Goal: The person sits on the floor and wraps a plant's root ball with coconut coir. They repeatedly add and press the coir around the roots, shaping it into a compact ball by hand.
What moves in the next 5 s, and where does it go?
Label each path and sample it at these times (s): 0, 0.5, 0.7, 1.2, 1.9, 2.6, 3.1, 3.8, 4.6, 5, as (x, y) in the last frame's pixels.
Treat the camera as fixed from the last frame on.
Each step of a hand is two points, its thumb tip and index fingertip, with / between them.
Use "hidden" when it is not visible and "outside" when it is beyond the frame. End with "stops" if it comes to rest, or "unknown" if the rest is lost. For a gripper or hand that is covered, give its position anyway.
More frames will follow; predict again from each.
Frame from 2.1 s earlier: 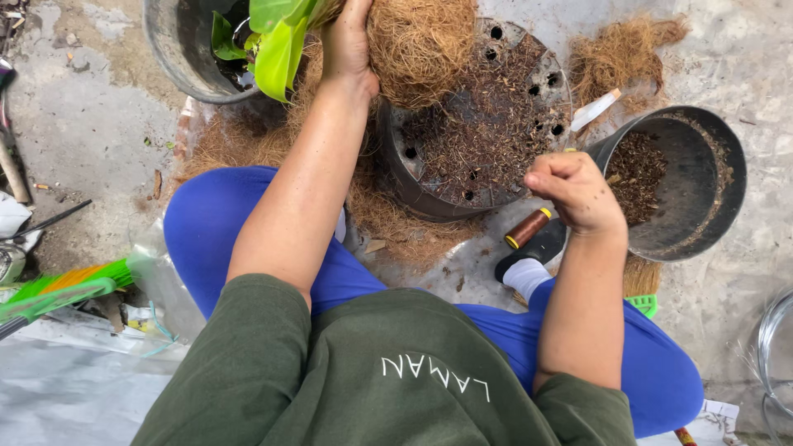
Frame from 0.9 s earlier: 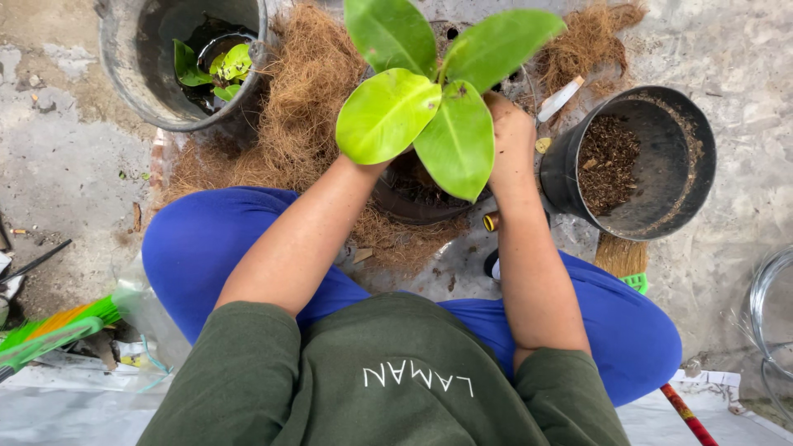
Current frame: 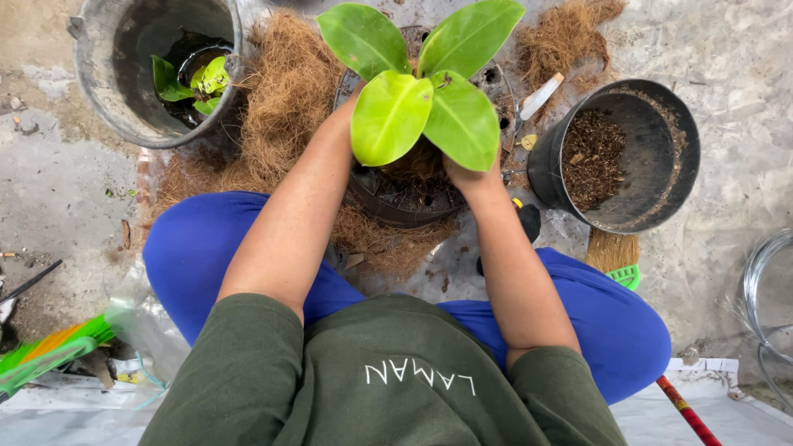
leafy plant with coir-wrapped root ball: (424, 130) (413, 78) (412, 72) (412, 125) (425, 126) (416, 84) (402, 94) (420, 128) (421, 126) (423, 87)
left hand: (421, 91)/(424, 84) (384, 27)/(389, 11) (376, 20)/(387, 13) (350, 52)/(369, 45) (438, 123)/(441, 62) (395, 25)/(382, 13) (364, 43)/(392, 34) (436, 94)/(440, 61) (446, 110)/(431, 67) (415, 43)/(396, 32)
right hand: (443, 120)/(440, 101) (390, 161)/(397, 183) (411, 149)/(413, 154) (493, 95)/(496, 108) (460, 94)/(468, 79) (392, 149)/(391, 168) (454, 130)/(453, 122) (451, 107)/(464, 85) (469, 102)/(475, 87) (392, 166)/(392, 180)

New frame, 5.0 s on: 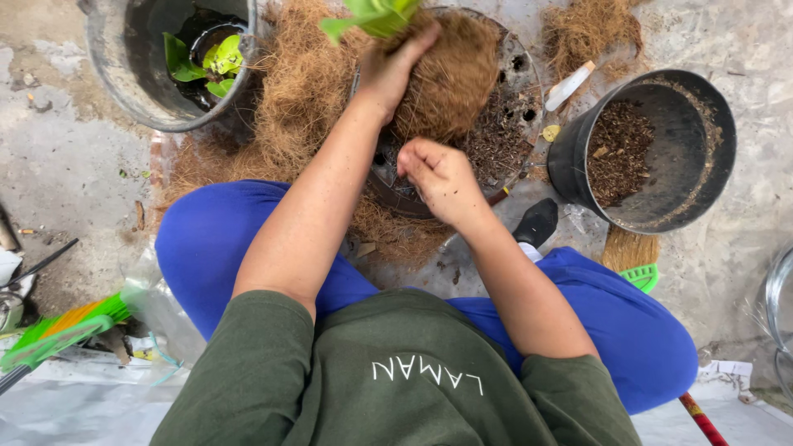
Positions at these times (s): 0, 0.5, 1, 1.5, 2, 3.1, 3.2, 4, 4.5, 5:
leafy plant with coir-wrapped root ball: (444, 72) (448, 96) (446, 117) (436, 123) (435, 94) (434, 131) (432, 131) (427, 121) (418, 49) (435, 120)
left hand: (438, 25)/(417, 12) (418, 49)/(451, 31) (462, 102)/(452, 60) (456, 124)/(459, 50) (449, 70)/(417, 36) (435, 134)/(446, 80) (439, 129)/(451, 86) (443, 118)/(438, 63) outside (438, 115)/(433, 59)
right hand: (408, 156)/(408, 170) (470, 114)/(459, 104) (506, 90)/(504, 78) (472, 93)/(482, 80) (444, 116)/(440, 131) (521, 89)/(517, 94) (526, 84)/(510, 82) (473, 95)/(467, 85) (430, 144)/(424, 153) (511, 88)/(506, 94)

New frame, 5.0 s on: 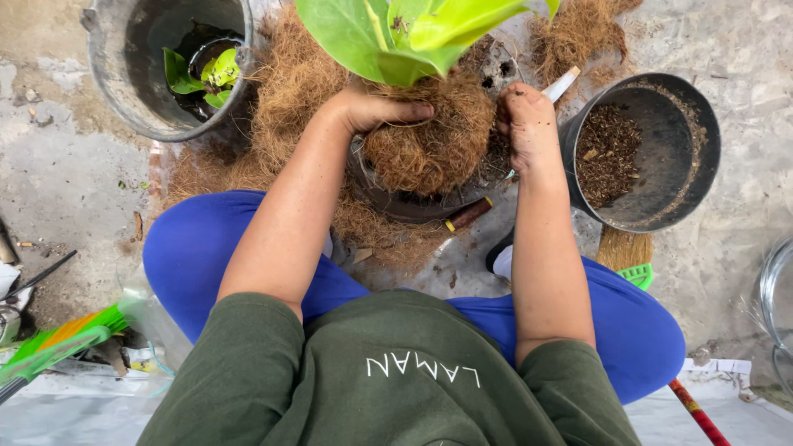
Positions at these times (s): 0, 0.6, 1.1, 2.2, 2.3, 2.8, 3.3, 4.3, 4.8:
leafy plant with coir-wrapped root ball: (428, 126) (432, 126) (425, 117) (434, 124) (433, 125) (429, 133) (429, 84) (442, 119) (433, 142)
left hand: (430, 121)/(424, 68) (458, 122)/(440, 81) (439, 96)/(431, 61) (419, 68)/(445, 69) (456, 115)/(431, 61) (411, 78)/(435, 95) (413, 49)/(407, 23) (447, 100)/(441, 89) (415, 84)/(436, 89)
right hand: (500, 94)/(496, 100) (476, 97)/(472, 86) (449, 121)/(449, 125) (487, 96)/(477, 102) (480, 90)/(470, 93) (461, 105)/(462, 107) (428, 152)/(433, 171) (501, 94)/(499, 110) (489, 101)/(489, 99)

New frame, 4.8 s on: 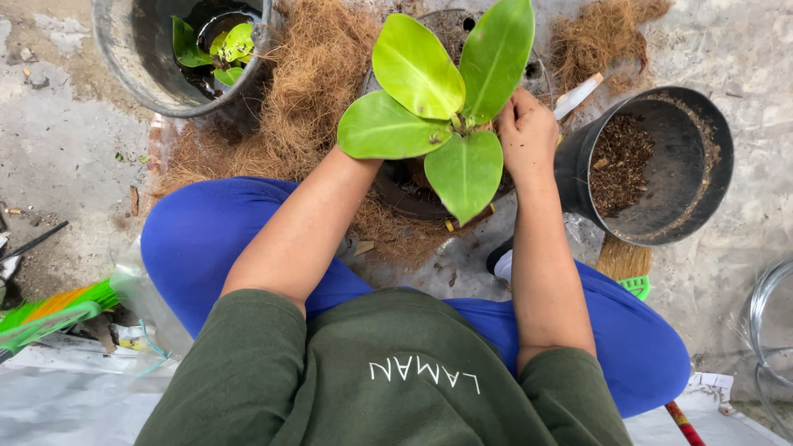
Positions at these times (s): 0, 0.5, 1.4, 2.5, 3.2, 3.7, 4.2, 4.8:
leafy plant with coir-wrapped root ball: (446, 139) (449, 125) (451, 118) (457, 134) (446, 75) (440, 105) (452, 122) (451, 117)
left hand: (434, 78)/(453, 85) (474, 112)/(477, 86) (433, 100)/(445, 42) (432, 72)/(458, 71) (421, 21)/(423, 13) (413, 59)/(433, 20) (425, 60)/(439, 62) (447, 76)/(461, 63)
right hand: (506, 102)/(506, 99) (496, 115)/(494, 95) (523, 104)/(520, 112) (501, 93)/(503, 92) (417, 157)/(420, 166) (509, 112)/(513, 122) (517, 96)/(523, 96) (497, 89)/(495, 83)

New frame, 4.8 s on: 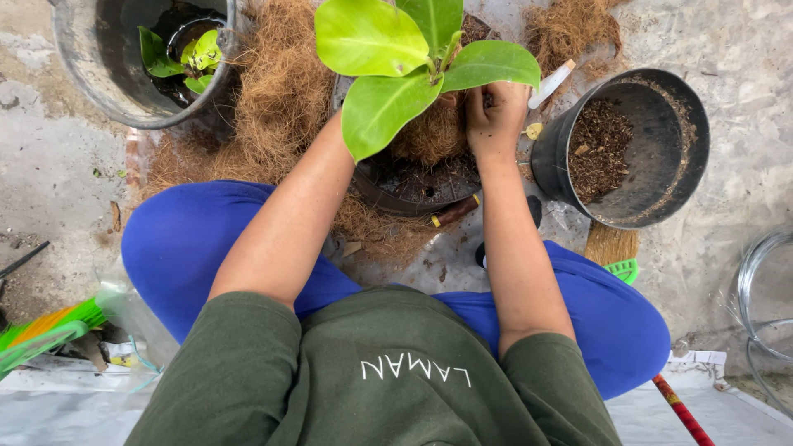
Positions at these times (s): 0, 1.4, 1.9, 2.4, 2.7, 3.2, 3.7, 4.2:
leafy plant with coir-wrapped root ball: (428, 111) (460, 105) (464, 83) (473, 70) (479, 98) (481, 88) (477, 83) (475, 99)
left hand: (420, 71)/(433, 57) (413, 40)/(435, 33) (427, 30)/(440, 9) (423, 35)/outside (462, 86)/(470, 27) (461, 72)/(462, 15) (472, 98)/(456, 18) (466, 100)/(465, 37)
right hand: (472, 81)/(470, 74) (536, 59)/(520, 34) (514, 92)/(525, 8) (490, 94)/(532, 31) (494, 132)/(537, 46) (494, 104)/(532, 48) (491, 82)/(525, 44) (480, 111)/(512, 58)

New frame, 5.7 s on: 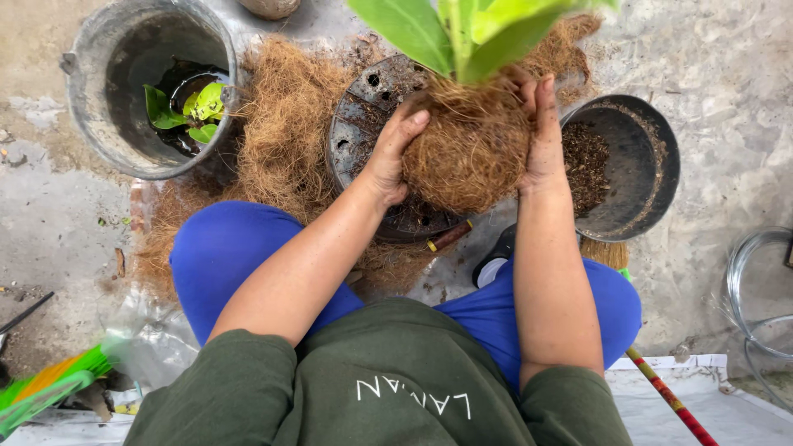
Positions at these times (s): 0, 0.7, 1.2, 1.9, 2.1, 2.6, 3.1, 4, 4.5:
leafy plant with coir-wrapped root ball: (466, 141) (461, 113) (455, 150) (476, 160) (476, 145) (475, 151) (474, 125) (468, 121) (460, 132)
left hand: (421, 117)/(427, 94) (410, 90)/(421, 65) (413, 106)/(432, 105) (457, 120)/(464, 110) (415, 98)/(438, 77) (430, 106)/(445, 108) (442, 104)/(440, 64) (427, 110)/(436, 72) (433, 101)/(430, 85)
right hand: (561, 83)/(505, 70) (538, 82)/(513, 71) (523, 111)/(501, 86) (529, 124)/(511, 106) (534, 116)/(506, 102) (537, 122)/(502, 108) (552, 107)/(516, 88) (541, 102)/(524, 82) (468, 142)/(494, 98)

